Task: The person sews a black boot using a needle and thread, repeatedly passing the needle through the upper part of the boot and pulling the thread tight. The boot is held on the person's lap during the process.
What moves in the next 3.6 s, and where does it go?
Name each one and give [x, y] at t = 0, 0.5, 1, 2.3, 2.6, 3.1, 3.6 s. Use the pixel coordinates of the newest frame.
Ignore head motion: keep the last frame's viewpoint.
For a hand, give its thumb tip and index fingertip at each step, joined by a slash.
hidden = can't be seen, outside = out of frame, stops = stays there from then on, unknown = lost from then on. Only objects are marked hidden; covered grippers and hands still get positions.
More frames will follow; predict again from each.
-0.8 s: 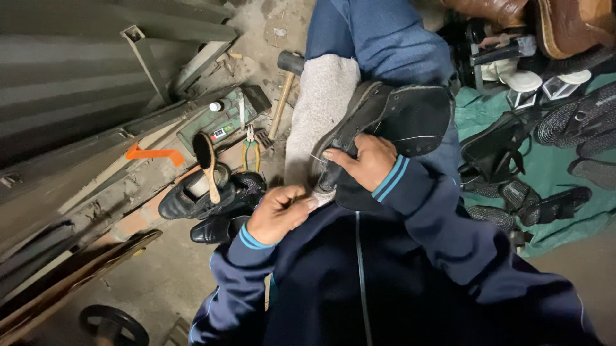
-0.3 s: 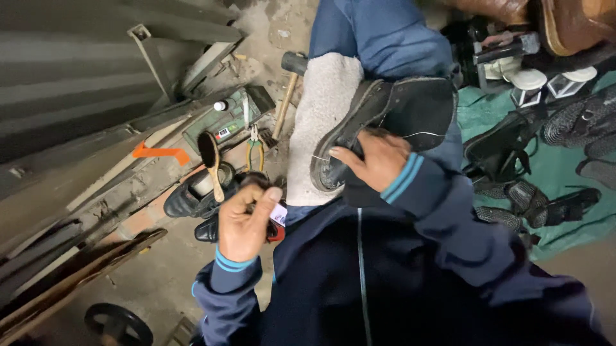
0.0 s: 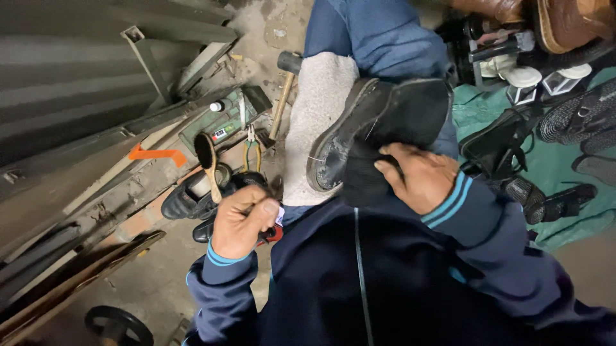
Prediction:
black boot: [380, 130] [384, 131] [384, 131] [379, 132] [379, 131] [371, 133] [369, 163]
white thread: [371, 160] [443, 146] [402, 153] [425, 148] [408, 157] [405, 174] [397, 199]
left hand: [277, 198]/[273, 219] [308, 161]/[310, 158] [305, 166]/[303, 160] [315, 182]/[316, 181] [312, 181]/[312, 184] [309, 176]/[307, 176] [295, 183]/[296, 186]
right hand: [376, 164]/[381, 154] [507, 140]/[513, 142] [423, 151]/[425, 138] [465, 152]/[485, 149] [423, 164]/[425, 161] [459, 165]/[469, 184] [433, 220]/[436, 228]

